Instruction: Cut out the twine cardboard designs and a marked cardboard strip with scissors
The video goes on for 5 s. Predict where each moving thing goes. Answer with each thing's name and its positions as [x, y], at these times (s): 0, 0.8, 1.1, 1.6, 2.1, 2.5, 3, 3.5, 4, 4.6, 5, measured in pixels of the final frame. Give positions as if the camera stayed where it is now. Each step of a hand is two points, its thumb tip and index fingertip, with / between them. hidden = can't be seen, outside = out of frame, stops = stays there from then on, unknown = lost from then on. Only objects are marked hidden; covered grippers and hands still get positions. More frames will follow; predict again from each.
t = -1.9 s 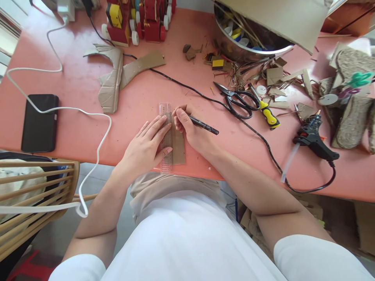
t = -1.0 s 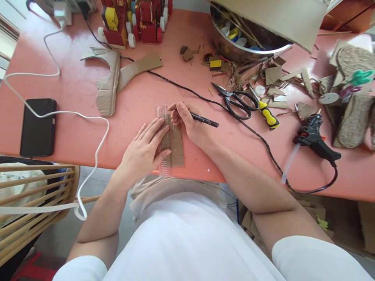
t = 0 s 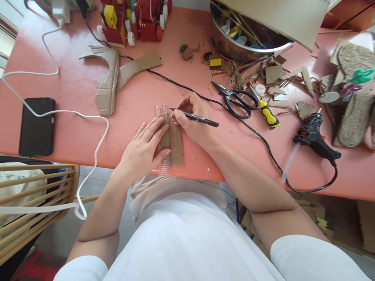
black marker pen: [195, 118] [193, 118] [193, 118] [193, 124] [196, 157] [197, 170] [196, 171] [219, 170] [211, 155] [212, 137] [212, 137]
clear plastic ruler: [163, 140] [162, 140] [163, 140] [163, 140] [163, 140] [163, 141] [164, 140] [162, 141] [137, 130] stops
marked cardboard strip: [174, 140] [173, 141] [174, 141] [174, 141] [173, 138] [172, 138] [173, 138] [171, 141] [171, 141] [170, 142] [169, 156]
left hand: [163, 147]/[168, 126] [163, 147]/[168, 126] [162, 146]/[169, 126] [163, 146]/[168, 125] [162, 145]/[169, 126] [162, 146]/[170, 126] [162, 146]/[169, 126] [161, 146]/[164, 125] [154, 134]/[160, 115] [158, 130]/[165, 114] [154, 140]/[160, 125]
right hand: [170, 111]/[176, 109] [172, 116]/[177, 118] [171, 116]/[178, 117] [170, 123]/[177, 124] [174, 152]/[179, 153] [174, 161]/[182, 165] [174, 162]/[183, 165] [184, 148]/[185, 154] [201, 146]/[193, 142] [249, 123]/[237, 111] [254, 121]/[243, 109]

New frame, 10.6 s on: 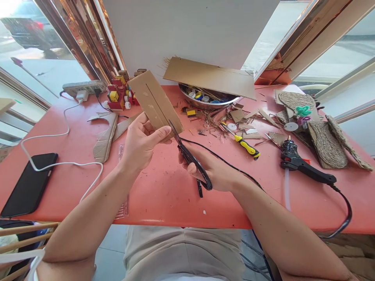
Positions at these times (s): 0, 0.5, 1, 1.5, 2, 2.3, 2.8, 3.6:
marked cardboard strip: [155, 105] [153, 102] [150, 98] [157, 102] [156, 103] [158, 103] [155, 102] [157, 109]
left hand: [176, 127]/[164, 118] [175, 127]/[164, 116] [175, 126]/[163, 115] [184, 131]/[167, 124] [184, 132]/[165, 127] [184, 134]/[169, 128] [171, 117]/[163, 120] [175, 121]/[162, 126]
right hand: [173, 168]/[182, 164] [172, 158]/[185, 165] [170, 156]/[188, 165] [174, 155]/[187, 164] [173, 155]/[190, 163] [176, 153]/[190, 164] [172, 154]/[193, 166] [180, 158]/[187, 170]

